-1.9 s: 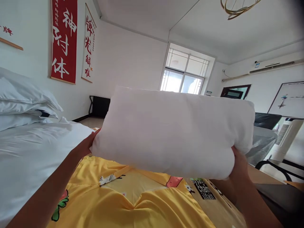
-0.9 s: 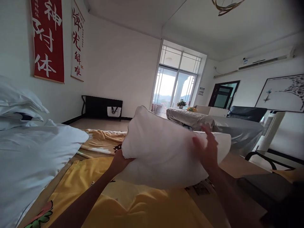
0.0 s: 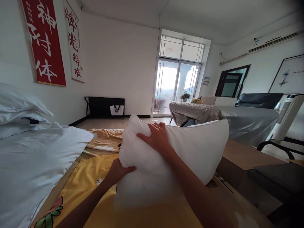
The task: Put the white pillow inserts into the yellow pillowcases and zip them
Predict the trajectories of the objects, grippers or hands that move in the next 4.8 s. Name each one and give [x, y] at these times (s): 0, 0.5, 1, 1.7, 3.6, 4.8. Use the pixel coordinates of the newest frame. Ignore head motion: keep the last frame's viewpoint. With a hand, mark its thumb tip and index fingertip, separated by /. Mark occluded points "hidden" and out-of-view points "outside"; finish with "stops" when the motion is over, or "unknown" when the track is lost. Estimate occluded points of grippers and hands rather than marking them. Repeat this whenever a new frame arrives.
white pillow insert: [171, 158] [168, 160] [186, 163] [181, 157] [170, 167] [168, 165]
yellow printed pillowcase: [109, 206] [109, 206] [109, 206] [109, 206] [79, 204] [87, 198]
right hand: [138, 134]/[145, 132] [123, 178]/[130, 173] [131, 198]/[129, 191] [131, 206]/[125, 185] [136, 162]/[131, 160] [129, 170]/[127, 166]

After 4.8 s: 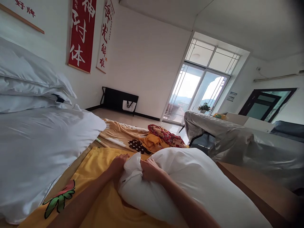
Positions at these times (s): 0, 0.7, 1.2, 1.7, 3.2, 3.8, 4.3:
white pillow insert: [191, 184] [190, 184] [187, 183] [191, 187] [199, 190] [206, 191] [199, 196]
yellow printed pillowcase: [109, 199] [114, 209] [118, 220] outside outside [135, 226] [123, 225]
left hand: [127, 162]/[129, 161] [134, 155]/[132, 155] [125, 165]/[125, 164] [120, 185]/[124, 186] [147, 197]/[144, 201] [159, 187]/[157, 191] [150, 202]/[149, 204]
right hand: [143, 173]/[140, 168] [139, 176]/[136, 174] [141, 172]/[137, 168] [140, 175]/[133, 160] [150, 196]/[145, 193] [167, 191]/[158, 188] [170, 208]/[158, 199]

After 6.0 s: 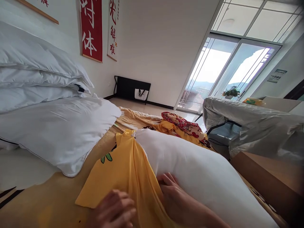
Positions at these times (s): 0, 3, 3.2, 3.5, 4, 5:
white pillow insert: [199, 181] [198, 182] [194, 185] [195, 182] [196, 186] [190, 165]
left hand: [121, 202]/[127, 198] [134, 209]/[133, 216] [129, 209]/[125, 215] [130, 172]/[127, 176] [141, 170]/[141, 180] [109, 185]/[109, 187]
right hand: [164, 200]/[160, 201] [159, 184]/[161, 186] [164, 191]/[158, 184] [161, 187]/[152, 164] [159, 193]/[152, 180] [138, 174]/[140, 167]

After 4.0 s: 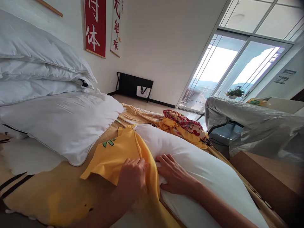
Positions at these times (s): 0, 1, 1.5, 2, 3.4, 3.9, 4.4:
white pillow insert: [197, 177] [190, 157] stops
yellow printed pillowcase: [131, 166] [130, 170] [133, 163] [135, 156] [128, 153] [129, 155] [129, 157]
left hand: [143, 162]/[144, 172] [113, 174]/[113, 177] unknown
right hand: [160, 184]/[154, 172] [141, 165]/[142, 160] [161, 149]/[159, 147] [122, 141]/[118, 143] [115, 176]/[122, 168] [121, 174]/[123, 177] [125, 136]/[120, 139]

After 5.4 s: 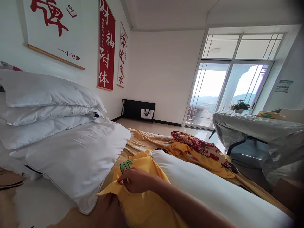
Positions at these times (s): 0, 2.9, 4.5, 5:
white pillow insert: [211, 193] outside [239, 216] [233, 211]
yellow printed pillowcase: [143, 196] [159, 205] [140, 195] [147, 199]
left hand: [124, 204]/[124, 193] [126, 156]/[125, 159] [128, 165]/[126, 166] [128, 159]/[124, 164]
right hand: [126, 185]/[117, 186] outside/[197, 226] outside unknown

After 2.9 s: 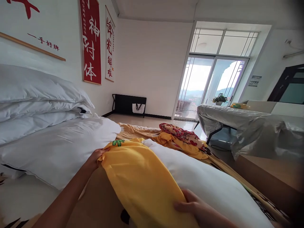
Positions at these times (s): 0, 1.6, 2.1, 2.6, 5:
white pillow insert: [199, 187] [195, 181] [193, 179] [192, 178] [194, 185]
yellow printed pillowcase: [140, 184] [126, 178] [134, 182] hidden [136, 182]
left hand: [113, 147]/[112, 150] [116, 155]/[114, 157] [115, 151]/[112, 155] unknown
right hand: [176, 204]/[169, 194] [167, 227]/[158, 214] unknown

